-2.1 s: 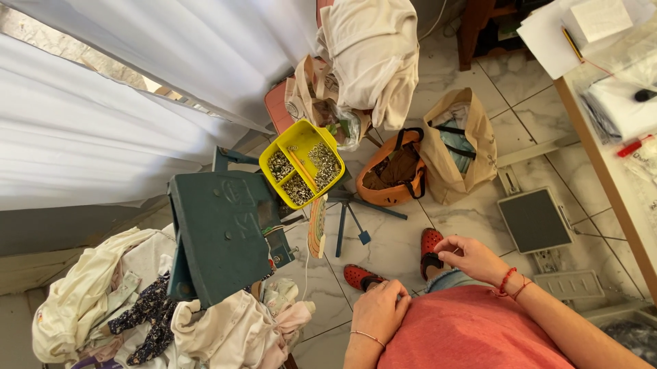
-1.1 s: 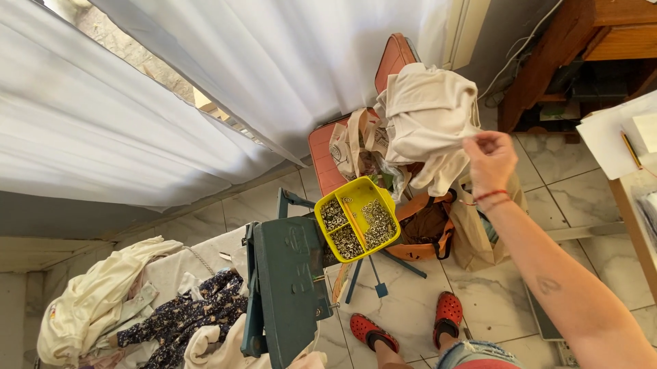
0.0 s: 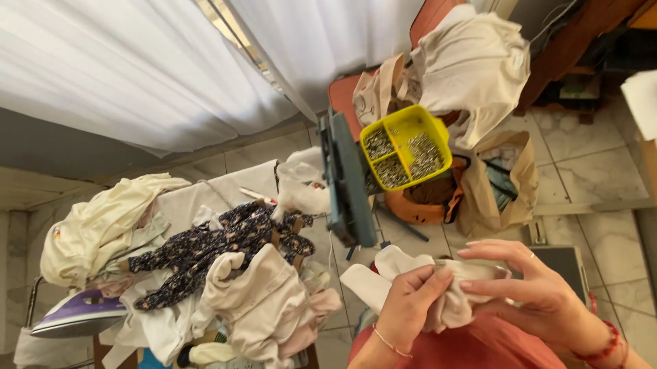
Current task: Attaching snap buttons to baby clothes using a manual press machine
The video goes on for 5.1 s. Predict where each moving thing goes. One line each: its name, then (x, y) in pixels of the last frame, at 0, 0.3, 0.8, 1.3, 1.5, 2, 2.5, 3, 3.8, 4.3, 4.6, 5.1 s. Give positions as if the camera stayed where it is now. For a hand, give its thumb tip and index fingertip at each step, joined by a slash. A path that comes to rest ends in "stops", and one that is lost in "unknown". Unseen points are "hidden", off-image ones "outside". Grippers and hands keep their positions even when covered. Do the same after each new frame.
small white baby garment: (436, 289) (417, 297) (394, 309) (378, 303) (377, 300) (383, 298) (378, 305) (381, 307) (383, 305) (390, 296) (391, 297) (388, 303)
left hand: (448, 270)/(444, 297) (408, 282)/(403, 312) (395, 298)/(385, 332) (369, 293)/(375, 316) (368, 290)/(368, 318) (375, 286)/(373, 313) (374, 292)/(369, 321) (377, 292)/(372, 326) (380, 292)/(377, 316) (385, 285)/(378, 311) (386, 287)/(379, 315) (383, 291)/(378, 317)
right hand: (477, 307)/(463, 286) (479, 293)/(472, 294) (419, 184)/(414, 179) (383, 137)/(390, 141) (388, 138)/(396, 139) (388, 150)/(397, 153) (363, 217)/(357, 210) (379, 227)/(372, 224) (380, 240)/(385, 240) (415, 157)/(412, 152) (412, 155)/(417, 158) (414, 156)/(413, 154)

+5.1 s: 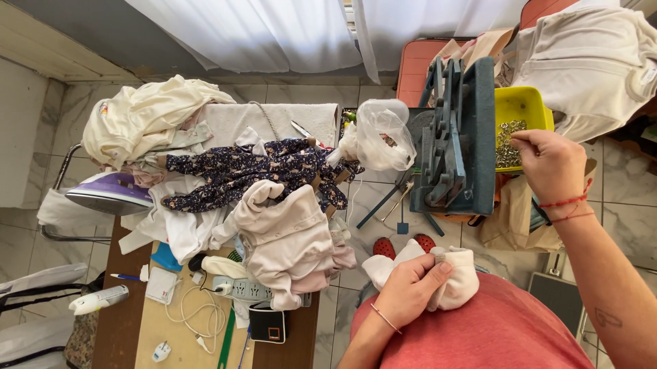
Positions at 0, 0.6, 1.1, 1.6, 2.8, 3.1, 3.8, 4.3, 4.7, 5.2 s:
small white baby garment: (450, 277) (422, 239) (433, 252) (426, 219) (413, 214) (426, 222) (440, 253) (431, 254) (442, 249) (442, 253)
left hand: (448, 263)/(435, 287) (422, 252)/(415, 260) (428, 240)/(418, 254) (413, 203)/(413, 208) (410, 205)/(409, 216) (425, 218)/(410, 231) (439, 252)/(434, 259) (432, 252)/(429, 256) (440, 248)/(435, 255) (442, 252)/(436, 259)
right hand: (515, 139)/(514, 136) (428, 207)/(439, 183) (443, 228)/(426, 229) (452, 201)/(441, 195) (452, 209)/(438, 204) (455, 207)/(459, 208) (483, 114)/(492, 119) (439, 217)/(429, 189) (478, 175)/(476, 174) (500, 137)/(504, 137)

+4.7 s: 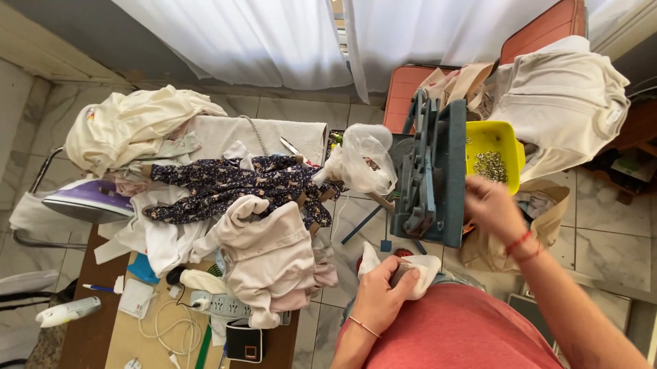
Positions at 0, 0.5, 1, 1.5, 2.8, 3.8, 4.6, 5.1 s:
small white baby garment: (416, 273) (416, 277) (414, 278) (412, 277) (404, 259) (378, 246) (403, 262) (419, 270)
left hand: (413, 272)/(410, 278) (416, 276)/(410, 283) (412, 274)/(404, 285) (408, 275)/(404, 282) (397, 238)/(395, 237) (393, 231)/(390, 230) (386, 286)/(378, 266) (438, 301)/(427, 297)
right hand: (453, 202)/(450, 201) (473, 167)/(477, 168) (431, 204)/(413, 190) (430, 235)/(419, 229) (437, 235)/(421, 230) (422, 227)/(414, 222) (468, 248)/(465, 250) (456, 143)/(464, 151)

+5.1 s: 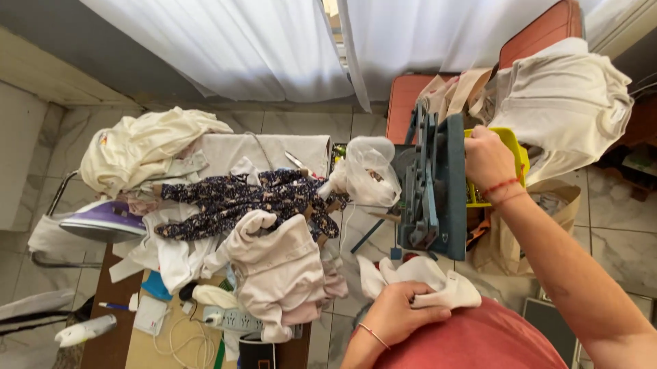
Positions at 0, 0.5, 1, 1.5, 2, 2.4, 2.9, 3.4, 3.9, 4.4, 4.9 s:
small white baby garment: (429, 283) (425, 286) (434, 280) (432, 281) (427, 280) (424, 282) (423, 292) (425, 298) (427, 292) (428, 298) (399, 311)
left hand: (450, 315)/(439, 310) (439, 306)/(433, 302) (445, 302)/(439, 297) (444, 302)/(438, 295) (442, 300)/(440, 288) (440, 303)/(437, 289) (426, 321)/(411, 314) (393, 331)/(392, 312) (409, 306)/(405, 299) (390, 327)/(398, 316) (349, 337)/(352, 321)
right hand: (461, 152)/(470, 160) (450, 199)/(454, 201) (446, 225)/(441, 219) (486, 172)/(485, 174) (452, 226)/(449, 221) (452, 239)/(451, 241) (454, 314)/(444, 295) (488, 292)/(493, 303) (483, 295)/(481, 300) (493, 289)/(505, 299) (462, 300)/(475, 297)

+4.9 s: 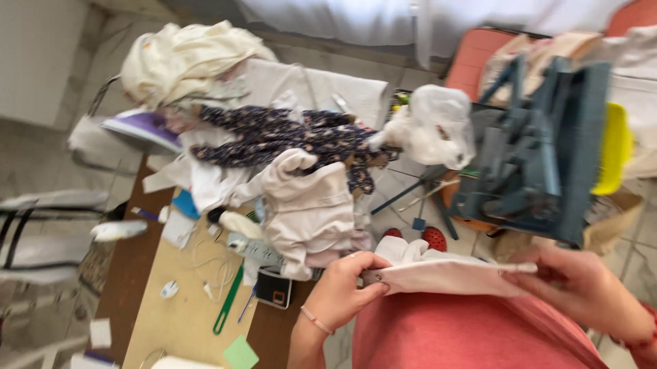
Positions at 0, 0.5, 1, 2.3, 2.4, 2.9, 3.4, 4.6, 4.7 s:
small white baby garment: (439, 273) (289, 220) (291, 213) (301, 204) (300, 204) (295, 202) (292, 205) (458, 219) (453, 216)
left hand: (383, 287)/(388, 272) (241, 201)/(237, 199) (261, 225)/(264, 217) (309, 226)/(295, 204) (305, 223)/(295, 204) (294, 221)/(295, 204) (293, 206)/(292, 203) (454, 207)/(453, 207) (453, 203)/(451, 204)
right hand: (511, 277)/(527, 277) (319, 164)/(312, 164) (336, 192)/(320, 189) (325, 225)/(316, 200) (323, 220)/(314, 199) (296, 203)/(294, 200) (300, 204)/(298, 201) (478, 212)/(470, 205) (485, 215)/(473, 204)

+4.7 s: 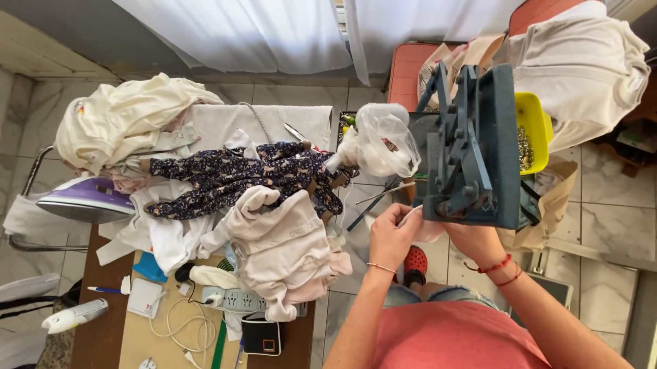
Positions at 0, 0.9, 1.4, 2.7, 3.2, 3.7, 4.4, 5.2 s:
small white baby garment: (424, 225) (411, 218) (417, 224) (440, 271) (443, 276) (444, 279) (445, 275) (446, 273)
left hand: (420, 214)/(419, 215) (415, 216)/(413, 216) (424, 226)/(422, 221) (431, 266)/(429, 269) (435, 270)/(434, 272) (435, 273)/(435, 275) (434, 272)/(434, 272) (440, 267)/(438, 271)
right hand: (453, 217)/(440, 209) (458, 242)/(451, 231) (446, 227)/(444, 218) (487, 115)/(489, 118) (488, 114)/(493, 124) (491, 126)/(490, 127) (448, 214)/(438, 195) (506, 139)/(503, 129)

